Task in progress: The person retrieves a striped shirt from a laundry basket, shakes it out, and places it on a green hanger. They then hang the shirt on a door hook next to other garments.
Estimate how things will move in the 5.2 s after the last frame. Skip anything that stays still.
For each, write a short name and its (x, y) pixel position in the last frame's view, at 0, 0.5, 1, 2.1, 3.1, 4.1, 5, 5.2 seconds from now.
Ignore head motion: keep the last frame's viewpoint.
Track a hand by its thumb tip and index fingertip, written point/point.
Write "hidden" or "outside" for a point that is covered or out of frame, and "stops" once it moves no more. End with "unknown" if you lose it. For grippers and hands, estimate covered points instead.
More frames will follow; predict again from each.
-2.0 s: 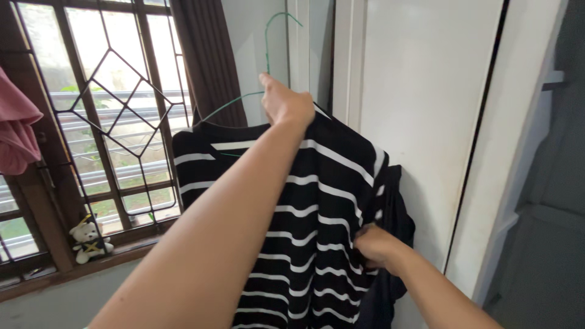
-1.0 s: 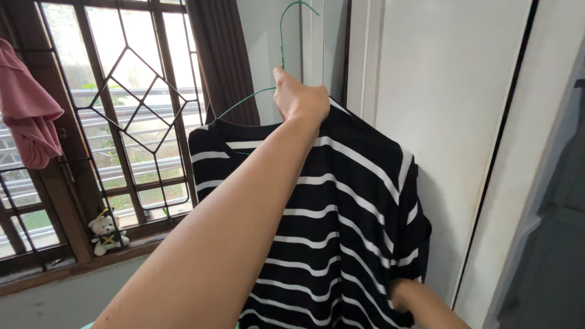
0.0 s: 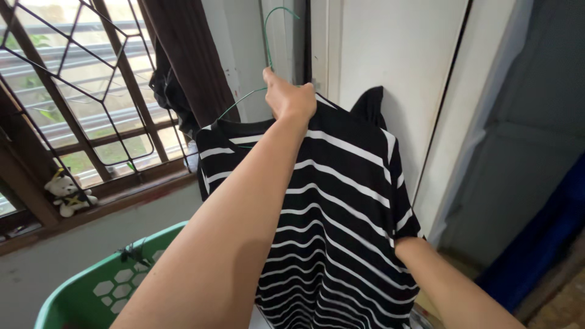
black and white striped shirt: (315, 215) (320, 227) (319, 224) (307, 233) (332, 234) (308, 222) (308, 228) (310, 232)
green wire hanger: (270, 87) (281, 96) (277, 96) (218, 138) (273, 170) (251, 174) (245, 169) (247, 166)
left hand: (306, 90)/(264, 70) (317, 104)/(275, 82) (315, 102)/(272, 81) (256, 138)/(214, 127) (325, 173)/(326, 170) (290, 158)/(294, 164) (285, 147)/(290, 153) (287, 145)/(291, 151)
right hand: (365, 208)/(362, 202) (387, 261)/(385, 254) (390, 273)/(391, 266) (453, 195)/(460, 194) (330, 153)/(323, 137) (354, 151)/(353, 154) (304, 178)/(307, 161) (303, 183)/(308, 176)

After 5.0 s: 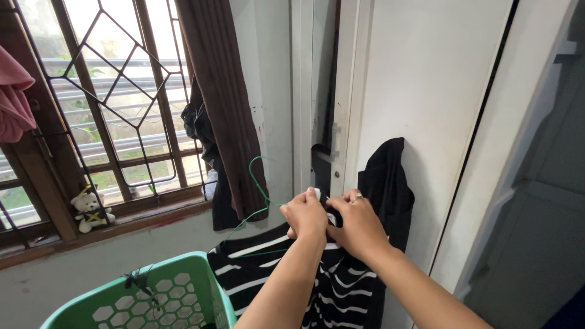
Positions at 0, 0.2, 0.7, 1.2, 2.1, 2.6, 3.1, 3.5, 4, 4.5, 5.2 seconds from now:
black and white striped shirt: (327, 274) (328, 279) (285, 272) (322, 272) (319, 258) (328, 262) (327, 264) (324, 264) (329, 265) (324, 264) (341, 267)
green wire hanger: (269, 207) (271, 204) (270, 202) (271, 204) (276, 196) (282, 199) (277, 206) (273, 206) (279, 201) (280, 201) (298, 196)
left hand: (310, 189)/(313, 194) (312, 187)/(315, 192) (316, 183)/(320, 188) (319, 189)/(320, 196) (322, 178)/(330, 191) (326, 183)/(329, 191) (317, 188)/(319, 195) (320, 187)/(319, 198) (323, 182)/(327, 195) (324, 186)/(324, 197) (348, 188)/(349, 197)
right hand: (327, 223)/(331, 206) (326, 227)/(331, 220) (321, 248)/(328, 247) (346, 255)/(353, 256) (351, 158)/(349, 157) (345, 194)/(352, 182) (364, 188)/(356, 184) (365, 177)/(358, 170) (342, 191)/(349, 190) (353, 192)/(356, 185) (362, 185)/(364, 196)

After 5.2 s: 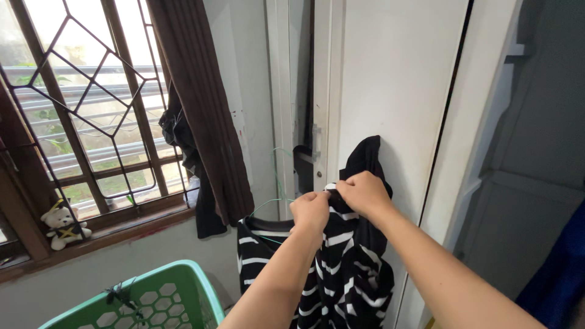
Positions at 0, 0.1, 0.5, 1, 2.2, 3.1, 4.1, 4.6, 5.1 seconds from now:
black and white striped shirt: (324, 267) (326, 267) (324, 274) (318, 267) (274, 267) (320, 255) (339, 236) (317, 217) (318, 211)
green wire hanger: (280, 199) (282, 200) (278, 207) (274, 202) (212, 202) (288, 174) (339, 133) (307, 85) (304, 79)
left hand: (328, 190)/(329, 198) (328, 189)/(328, 199) (321, 200)/(321, 205) (316, 190)/(315, 194) (249, 198)/(240, 190) (327, 179)/(325, 174) (284, 147)/(275, 158) (244, 98)/(240, 114) (246, 101)/(243, 115)
right hand: (341, 186)/(343, 197) (340, 185)/(338, 194) (335, 201)/(342, 208) (331, 201)/(334, 207) (436, 216)/(439, 214) (355, 200)/(350, 188) (391, 153)/(386, 158) (418, 211)/(427, 199) (423, 184)/(433, 168)

